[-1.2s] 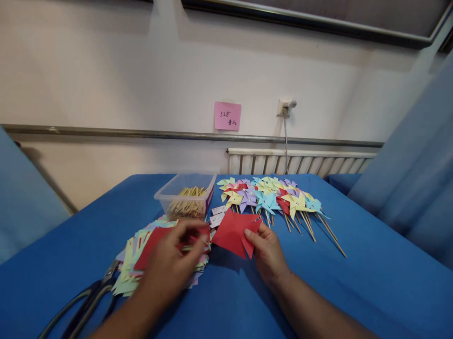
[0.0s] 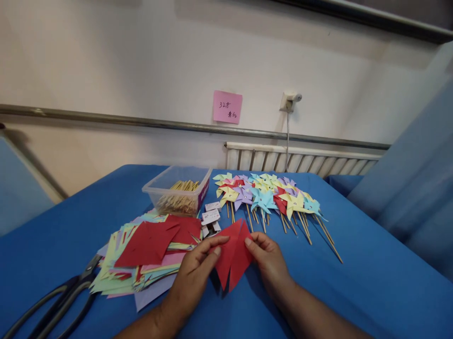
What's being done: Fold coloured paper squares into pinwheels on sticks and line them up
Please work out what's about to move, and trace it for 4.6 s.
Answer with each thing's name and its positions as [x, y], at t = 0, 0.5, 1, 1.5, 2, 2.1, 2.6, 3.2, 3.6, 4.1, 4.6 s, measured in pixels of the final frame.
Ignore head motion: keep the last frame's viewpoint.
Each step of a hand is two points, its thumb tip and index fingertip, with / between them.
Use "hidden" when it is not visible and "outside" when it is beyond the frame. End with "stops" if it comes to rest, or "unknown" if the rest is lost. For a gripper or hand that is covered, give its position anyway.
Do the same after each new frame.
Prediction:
red paper square for pinwheel: [233, 252] [234, 253] [223, 241] [223, 249] [223, 246] [223, 246] [226, 251] [226, 251] [230, 256] [234, 263] [236, 257]
left hand: [224, 247]/[229, 238] [227, 253]/[233, 244] [214, 242]/[219, 233] [222, 252]/[226, 241] [223, 253]/[224, 238] [224, 255]/[226, 239] [229, 259]/[230, 243] [231, 257]/[229, 245] [230, 259]/[230, 243] [234, 263]/[228, 236] [236, 260]/[237, 254]
right hand: [246, 239]/[244, 243] [246, 239]/[244, 243] [241, 261]/[238, 237] [232, 260]/[233, 264] [232, 263]/[235, 266] [232, 262]/[233, 265] [234, 255]/[241, 266] [232, 259]/[240, 267] [238, 253]/[245, 229] [234, 256]/[239, 238] [239, 250]/[244, 241]

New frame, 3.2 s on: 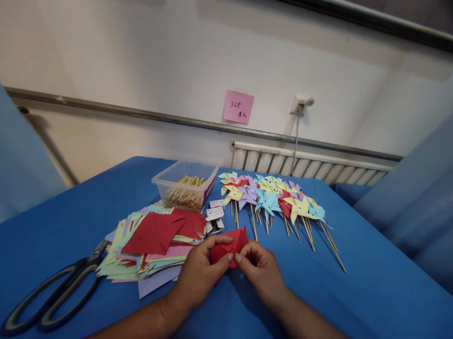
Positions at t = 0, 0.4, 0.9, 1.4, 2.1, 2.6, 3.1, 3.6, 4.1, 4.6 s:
red paper square for pinwheel: [230, 248] [234, 253] [238, 260] [239, 254] [237, 256] [224, 246] [218, 240] [226, 245] [228, 249] [228, 248]
left hand: [234, 254]/[233, 242] [234, 256]/[234, 240] [237, 260]/[232, 233] [240, 257]/[240, 251] [240, 258]/[243, 251] [226, 246]/[231, 242] [219, 240]/[222, 242] [229, 250]/[224, 257] [234, 256]/[230, 260] [231, 251]/[230, 262]
right hand: [236, 256]/[243, 265] [242, 251]/[250, 227] [238, 253]/[243, 236] [244, 248]/[248, 240] [242, 250]/[246, 243] [243, 252]/[249, 232] [234, 275]/[235, 238] [232, 267]/[231, 268] [235, 258]/[241, 267] [233, 263]/[238, 271]

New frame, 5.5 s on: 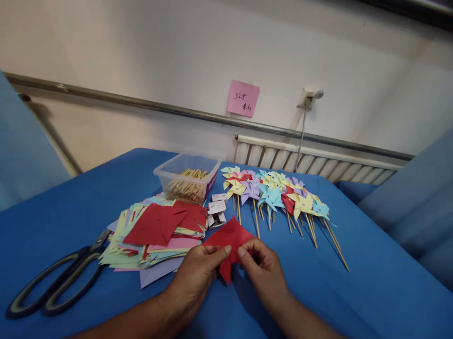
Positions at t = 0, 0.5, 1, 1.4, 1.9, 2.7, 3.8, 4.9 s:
red paper square for pinwheel: [230, 244] [231, 245] [232, 247] [232, 247] [231, 246] [231, 247] [263, 225] [241, 220]
left hand: [234, 247]/[231, 258] [236, 250]/[233, 263] [237, 252]/[236, 253] [237, 253]/[234, 255] [235, 251]/[234, 253] [237, 252]/[234, 254] [264, 226]/[264, 222] [241, 217]/[241, 213]
right hand: [240, 250]/[241, 261] [242, 250]/[242, 258] [242, 249]/[243, 255] [242, 247]/[242, 255] [240, 250]/[243, 260] [241, 248]/[246, 246] [267, 218]/[266, 217] [249, 242]/[248, 222]

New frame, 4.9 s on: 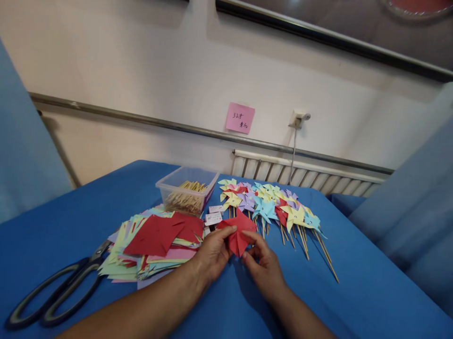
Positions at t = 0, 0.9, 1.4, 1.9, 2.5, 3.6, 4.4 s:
red paper square for pinwheel: [238, 232] [245, 232] [246, 233] [247, 233] [247, 234] [251, 238] [253, 242]
left hand: [237, 229]/[238, 224] [246, 233]/[245, 239] [248, 234]/[247, 241] [249, 235]/[246, 242] [249, 235]/[245, 244] [252, 236]/[247, 239] [252, 239]/[252, 233]
right hand: [245, 253]/[244, 233] [251, 239]/[254, 246] [252, 240]/[254, 248] [251, 239]/[253, 246] [251, 240]/[256, 248] [265, 229]/[265, 225] [258, 233]/[262, 231]

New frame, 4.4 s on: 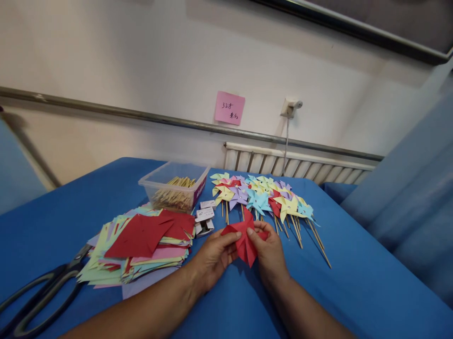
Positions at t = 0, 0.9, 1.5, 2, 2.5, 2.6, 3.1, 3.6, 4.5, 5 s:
red paper square for pinwheel: [244, 237] [230, 227] [236, 230] [237, 229] [238, 229] [238, 229] [238, 229] [239, 233] [240, 248] [231, 243]
left hand: [243, 234]/[243, 228] [230, 224]/[229, 222] [239, 232]/[238, 229] [240, 233]/[240, 231] [241, 233]/[240, 232] [241, 233]/[241, 232] [240, 233]/[241, 231] [242, 233]/[244, 229] [243, 251]/[237, 250] [233, 242]/[225, 246]
right hand: [248, 228]/[253, 226] [238, 246]/[234, 234] [242, 234]/[247, 241] [242, 236]/[247, 241] [242, 236]/[246, 242] [242, 236]/[246, 242] [242, 236]/[246, 242] [242, 232]/[251, 220] [241, 250]/[244, 233] [257, 222]/[255, 221]

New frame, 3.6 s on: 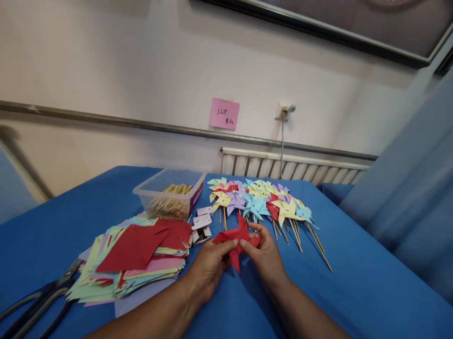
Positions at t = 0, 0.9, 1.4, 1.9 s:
red paper square for pinwheel: [238, 240] [239, 256] [229, 251] [251, 317]
left hand: [240, 240]/[243, 235] [242, 259]/[236, 257] [232, 250]/[224, 254] outside/[246, 321]
right hand: [241, 239]/[250, 226] [240, 257]/[242, 240] [255, 228]/[254, 227] [238, 241]/[235, 240]

